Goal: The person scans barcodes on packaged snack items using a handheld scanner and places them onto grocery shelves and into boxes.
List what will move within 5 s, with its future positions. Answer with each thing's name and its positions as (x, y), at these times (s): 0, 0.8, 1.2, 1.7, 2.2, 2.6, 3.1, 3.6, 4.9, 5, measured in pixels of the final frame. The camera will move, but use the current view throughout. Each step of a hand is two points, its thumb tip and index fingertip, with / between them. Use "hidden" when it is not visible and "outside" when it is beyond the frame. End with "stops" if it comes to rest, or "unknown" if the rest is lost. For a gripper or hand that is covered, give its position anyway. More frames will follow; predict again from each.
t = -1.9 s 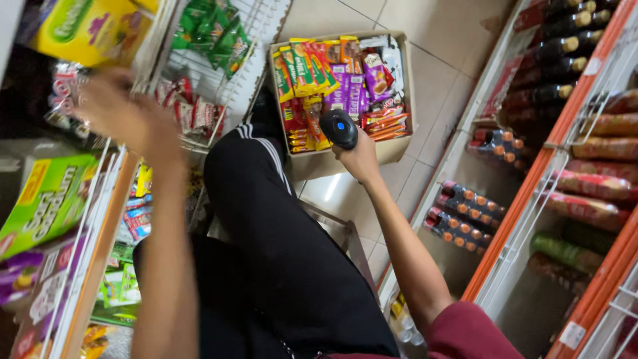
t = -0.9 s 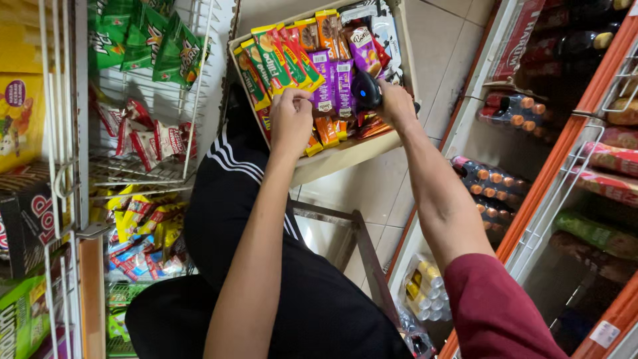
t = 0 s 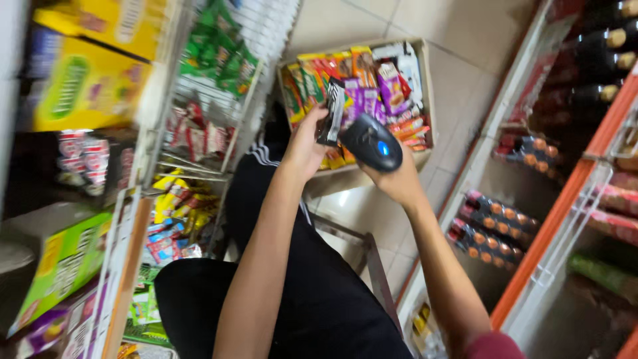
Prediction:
black handheld barcode scanner: (372, 144) (294, 260) (279, 273) (267, 252) (259, 259) (266, 298) (267, 281) (276, 256) (336, 170) (359, 167)
black and white TOP snack bar: (332, 113) (247, 208) (239, 221) (254, 244) (252, 251) (238, 241) (227, 236) (205, 201) hidden hidden
left hand: (322, 110)/(335, 104) (214, 244)/(240, 225) (206, 261)/(232, 244) (251, 284)/(253, 263) (250, 290)/(249, 274) (229, 281)/(232, 260) (228, 285)/(208, 235) (209, 226)/(196, 197) (305, 149)/(308, 139) (318, 132)/(324, 131)
right hand: (357, 163)/(362, 140) (308, 278)/(296, 253) (292, 288)/(274, 260) (255, 281)/(255, 268) (248, 284)/(253, 272) (279, 316)/(270, 292) (278, 303)/(271, 276) (276, 280)/(273, 269) (324, 192)/(319, 175) (344, 186)/(342, 170)

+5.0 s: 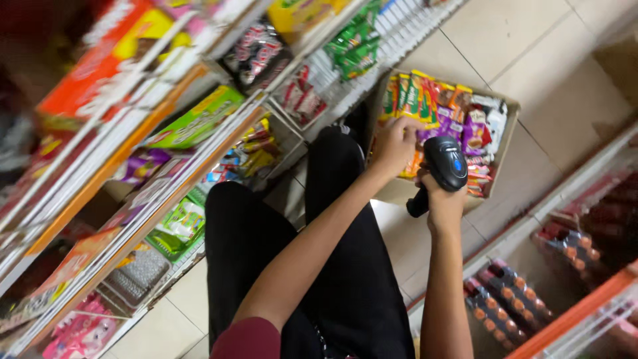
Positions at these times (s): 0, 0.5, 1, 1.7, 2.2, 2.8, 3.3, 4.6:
black handheld barcode scanner: (445, 165) (454, 163) (490, 136) (474, 152) (380, 205) (327, 228) (321, 226) (322, 208)
black and white TOP snack bar: hidden hidden hidden hidden (313, 160) (280, 183) (269, 187) (292, 177)
left hand: (414, 124)/(419, 125) (433, 121)/(429, 124) (438, 116)/(436, 123) (434, 125)/(430, 132) (309, 147)/(321, 132) (281, 177)/(293, 159) (286, 203)/(272, 148) (297, 198)/(288, 158)
right hand: (423, 176)/(427, 163) (442, 173)/(450, 168) (474, 141)/(488, 138) (453, 151)/(474, 142) (381, 219)/(393, 198) (341, 249)/(342, 221) (326, 245)/(332, 228) (324, 235)/(328, 204)

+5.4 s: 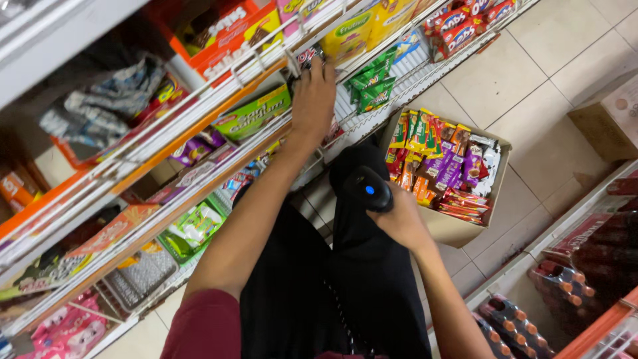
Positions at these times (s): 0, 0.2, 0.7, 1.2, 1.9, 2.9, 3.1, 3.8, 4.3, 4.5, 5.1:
black handheld barcode scanner: (369, 189) (372, 186) (374, 179) (410, 165) (492, 145) (497, 149) (496, 147) (504, 164) (442, 158) (388, 155) (313, 187)
black and white TOP snack bar: (308, 60) (325, 68) hidden hidden hidden hidden hidden hidden hidden hidden hidden
black and white TOP snack bar: (482, 140) (482, 140) (482, 140) (482, 140) (482, 140) (480, 142) (476, 146) (482, 155) (402, 159) (349, 162) (288, 156)
left hand: (323, 92)/(325, 58) (312, 69)/(310, 33) (306, 73)/(307, 48) (396, 123)/(406, 113) (460, 127)/(462, 123) (452, 148)/(452, 149) (459, 145)/(459, 146) (454, 154)/(455, 154) (410, 160)/(419, 138) (370, 169)/(375, 138) (292, 176)/(280, 142)
right hand: (371, 209)/(376, 190) (372, 205)/(378, 189) (373, 196)/(380, 180) (400, 181)/(405, 174) (479, 153)/(488, 153) (483, 158)/(487, 155) (480, 155)/(481, 155) (486, 164)/(491, 162) (427, 176)/(434, 163) (372, 179)/(374, 160) (319, 211)/(320, 191)

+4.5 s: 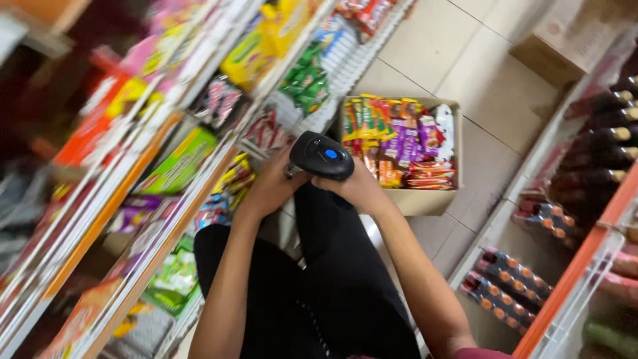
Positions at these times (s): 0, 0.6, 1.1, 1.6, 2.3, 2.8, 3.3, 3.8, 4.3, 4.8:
black handheld barcode scanner: (322, 157) (256, 209) (279, 219) (280, 216) (278, 176) (273, 217) (281, 230) (300, 205) (306, 194) (315, 183)
black and white TOP snack bar: (292, 171) (232, 181) (243, 172) (249, 176) (259, 199) (248, 200) (249, 202) (257, 188) hidden hidden
left hand: (310, 174)/(307, 144) (239, 201)/(218, 170) (241, 204)/(228, 162) (249, 203)/(235, 166) (258, 213)/(258, 194) (252, 214)/(238, 186) (260, 221)/(243, 191) (257, 184)/(258, 180) (232, 101)/(217, 69) (217, 99)/(207, 73)
right hand: (313, 184)/(312, 164) (270, 229)/(263, 211) (285, 234)/(285, 218) (286, 231)/(289, 215) (268, 203)/(270, 197) (281, 232)/(286, 216) (290, 247)/(291, 232) (304, 226)/(308, 204) (308, 212)/(307, 187) (317, 199)/(317, 178)

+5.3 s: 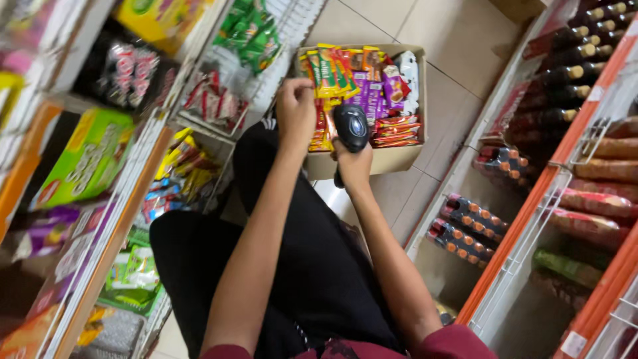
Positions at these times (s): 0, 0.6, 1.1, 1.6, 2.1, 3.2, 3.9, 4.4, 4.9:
black handheld barcode scanner: (352, 127) (389, 101) (399, 76) (392, 82) (396, 119) (239, 261) (204, 277) (201, 272) (193, 252)
purple Bonita snack packet: (393, 86) (393, 86) (393, 86) (377, 77) (379, 96) (167, 187) (165, 250) (30, 293) (23, 267)
left hand: (308, 85)/(309, 82) (345, 86)/(347, 88) (353, 81)/(355, 83) (354, 91)/(356, 92) (341, 104)/(339, 106) (170, 204)/(163, 183) (143, 255)/(151, 239) (64, 300)/(11, 300) (34, 269)/outside
right hand: (334, 143)/(337, 139) (381, 107)/(386, 104) (386, 88)/(388, 88) (376, 96)/(387, 87) (382, 116)/(380, 119) (244, 278)/(241, 254) (206, 300)/(200, 277) (203, 295)/(200, 275) (196, 277)/(204, 266)

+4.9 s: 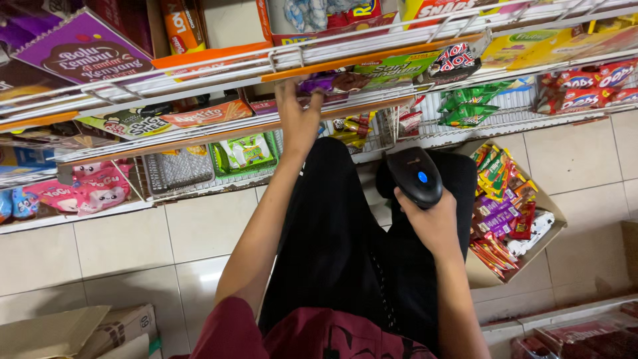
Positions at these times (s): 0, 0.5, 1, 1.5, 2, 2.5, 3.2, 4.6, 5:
black handheld barcode scanner: (415, 177) (408, 174) (421, 169) (546, 207) (492, 224) (527, 235) (527, 209) (380, 179) (379, 173)
purple Bonita snack packet: (501, 216) (501, 216) (501, 216) (501, 216) (501, 216) (513, 209) (488, 156) (329, 177) (270, 140)
left hand: (321, 91)/(307, 72) (322, 72)/(308, 63) (314, 93)/(283, 80) (511, 166)/(521, 173) (515, 191)/(511, 193) (511, 196)/(511, 196) (502, 158)/(502, 137) (290, 175)/(311, 162) (273, 160)/(269, 134)
right hand: (397, 192)/(404, 191) (392, 190)/(400, 185) (405, 185)/(415, 170) (523, 208)/(524, 202) (483, 217)/(485, 220) (513, 223)/(510, 223) (503, 223)/(521, 208) (351, 208)/(361, 169) (356, 194)/(359, 175)

